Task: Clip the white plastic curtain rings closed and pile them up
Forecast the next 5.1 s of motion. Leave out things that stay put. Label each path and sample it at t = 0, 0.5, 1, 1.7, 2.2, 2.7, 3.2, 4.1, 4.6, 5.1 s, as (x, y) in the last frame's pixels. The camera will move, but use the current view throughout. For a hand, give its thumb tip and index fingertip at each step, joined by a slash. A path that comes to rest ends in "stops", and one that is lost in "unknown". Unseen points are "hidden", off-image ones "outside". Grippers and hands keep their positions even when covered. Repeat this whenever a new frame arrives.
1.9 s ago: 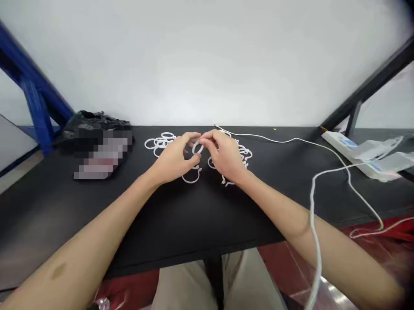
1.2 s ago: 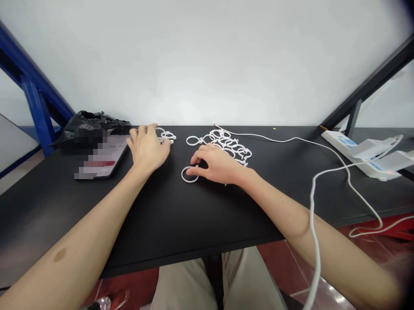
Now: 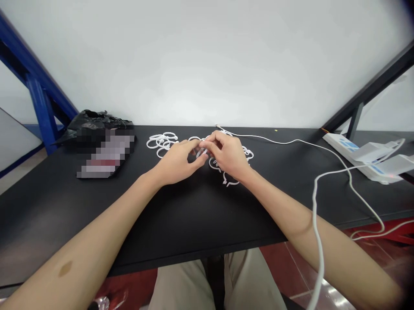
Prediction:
white plastic curtain ring: (194, 139) (194, 139) (194, 139) (201, 143) (204, 144) (175, 131) hidden hidden hidden hidden
white plastic curtain ring: hidden hidden hidden hidden hidden (207, 141) (206, 141) (194, 141) (199, 149) (185, 138)
left hand: (206, 155)/(201, 156) (203, 150)/(205, 143) (185, 147)/(188, 134) (198, 148)/(201, 151) (203, 149)/(203, 154) (177, 137)/(176, 139) (196, 152)/(196, 149) (200, 143)/(199, 134) (205, 152)/(204, 144) (189, 141)/(188, 131)
right hand: (200, 139)/(205, 148) (201, 138)/(203, 141) (202, 151)/(203, 147) (206, 137)/(203, 139) (208, 135)/(208, 142) (209, 140)/(209, 139) (213, 144)/(208, 142) (200, 141)/(200, 132) (202, 140)/(204, 144) (203, 141)/(203, 139)

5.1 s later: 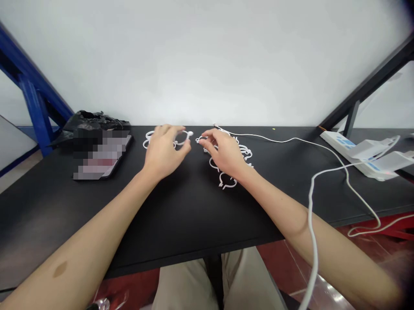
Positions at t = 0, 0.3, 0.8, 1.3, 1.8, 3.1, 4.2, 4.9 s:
white plastic curtain ring: (202, 140) (203, 140) (196, 145) (195, 150) hidden hidden hidden hidden
white plastic curtain ring: hidden hidden hidden hidden hidden hidden (211, 167) (201, 140)
left hand: (187, 140)/(186, 131) (185, 143)/(184, 131) (201, 150)/(200, 137) (201, 152)/(203, 147) (183, 144)/(180, 131) (204, 155)/(203, 147) (206, 166)/(208, 172) (202, 147)/(201, 150)
right hand: (201, 141)/(201, 139) (206, 146)/(202, 141) (201, 140)/(196, 138) (199, 139)/(198, 143) (203, 150)/(203, 151) (201, 142)/(200, 146) (207, 151)/(207, 153) (202, 137)/(205, 140)

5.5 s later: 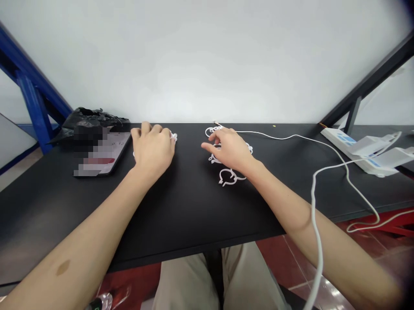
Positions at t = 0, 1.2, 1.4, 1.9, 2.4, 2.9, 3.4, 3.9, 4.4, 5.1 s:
white plastic curtain ring: hidden (201, 147) (175, 135) hidden hidden hidden hidden hidden hidden hidden
white plastic curtain ring: hidden hidden hidden hidden hidden hidden (199, 149) (198, 147) (196, 143) (175, 152)
white plastic curtain ring: (227, 177) (227, 177) (227, 177) (227, 177) (227, 177) (227, 177) (227, 177) (227, 177) (227, 177) (219, 168)
left hand: (175, 137)/(173, 138) (205, 151)/(206, 143) (180, 140)/(176, 126) (201, 158)/(208, 145) (207, 151)/(202, 150) (205, 147)/(203, 148) (194, 149)/(194, 133) (200, 154)/(199, 143) (198, 150)/(195, 139) (218, 176)/(216, 173)
right hand: (203, 145)/(210, 144) (199, 131)/(204, 140) (197, 148)/(207, 148) (201, 146)/(201, 153) (198, 139)/(200, 142) (200, 134)/(203, 141) (206, 150)/(203, 148) (200, 145)/(196, 145) (198, 144)/(201, 141) (214, 139)/(215, 143)

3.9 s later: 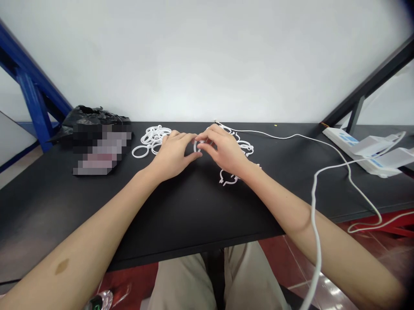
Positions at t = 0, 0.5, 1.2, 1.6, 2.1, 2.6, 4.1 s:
white plastic curtain ring: (199, 146) (196, 142) (175, 151) hidden hidden hidden hidden
white plastic curtain ring: (228, 177) (228, 177) (219, 168) (198, 146) (194, 139) (199, 142) hidden
left hand: (200, 153)/(199, 143) (198, 149)/(195, 139) (218, 175)/(216, 172) (202, 147)/(198, 151) (195, 145)/(197, 145) (201, 149)/(200, 148) (205, 160)/(209, 154)
right hand: (200, 144)/(196, 144) (198, 143)/(201, 140) (214, 138)/(215, 143) (203, 138)/(202, 144) (210, 135)/(212, 137) (203, 133)/(203, 140) (219, 135)/(220, 144)

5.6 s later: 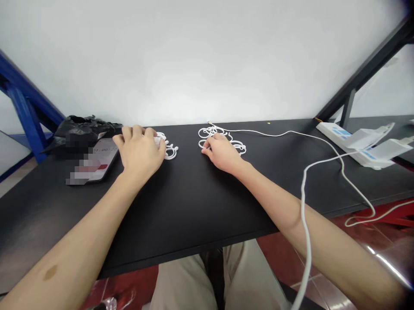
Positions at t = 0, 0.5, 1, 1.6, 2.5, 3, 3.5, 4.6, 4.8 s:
white plastic curtain ring: (204, 145) (188, 143) (194, 145) hidden hidden hidden hidden hidden hidden
left hand: (164, 139)/(159, 138) (190, 149)/(189, 151) (196, 153)/(194, 158) (159, 137)/(153, 144) (186, 152)/(190, 147) (192, 146)/(191, 154) (196, 148)/(196, 153) (187, 148)/(189, 151) (189, 147)/(189, 155)
right hand: (204, 150)/(204, 149) (195, 141)/(193, 140) (193, 137)/(197, 144) (213, 143)/(214, 141) (196, 153)/(195, 155) (193, 138)/(193, 141) (194, 135)/(197, 143) (190, 145)/(189, 146) (191, 137)/(190, 129)

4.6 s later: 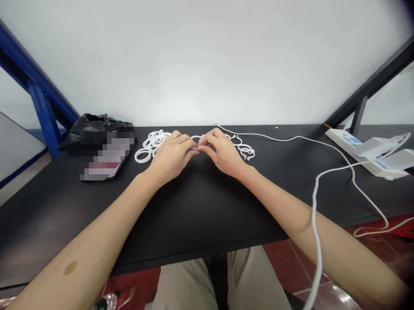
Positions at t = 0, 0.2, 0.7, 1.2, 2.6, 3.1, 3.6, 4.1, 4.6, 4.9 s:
white plastic curtain ring: (196, 142) (199, 143) (202, 146) (194, 144) (193, 132) (199, 144) (181, 129) hidden hidden hidden
pile of white curtain rings: (153, 145) (153, 145) (153, 145) (153, 145) (153, 145) (153, 145) (153, 145) (165, 145) (169, 147) (168, 147)
left hand: (196, 150)/(197, 153) (199, 149)/(197, 157) (202, 149)/(201, 153) (192, 146)/(194, 146) (193, 141)/(192, 145) (200, 149)/(199, 155) (181, 138)/(182, 138) (171, 141)/(166, 137) (185, 149)/(177, 151) (182, 145)/(181, 143)
right hand: (199, 147)/(198, 148) (200, 140)/(200, 131) (200, 135)/(205, 142) (205, 134)/(206, 140) (202, 139)/(200, 132) (202, 138)/(200, 142) (206, 137)/(207, 130) (210, 148)/(210, 150) stops

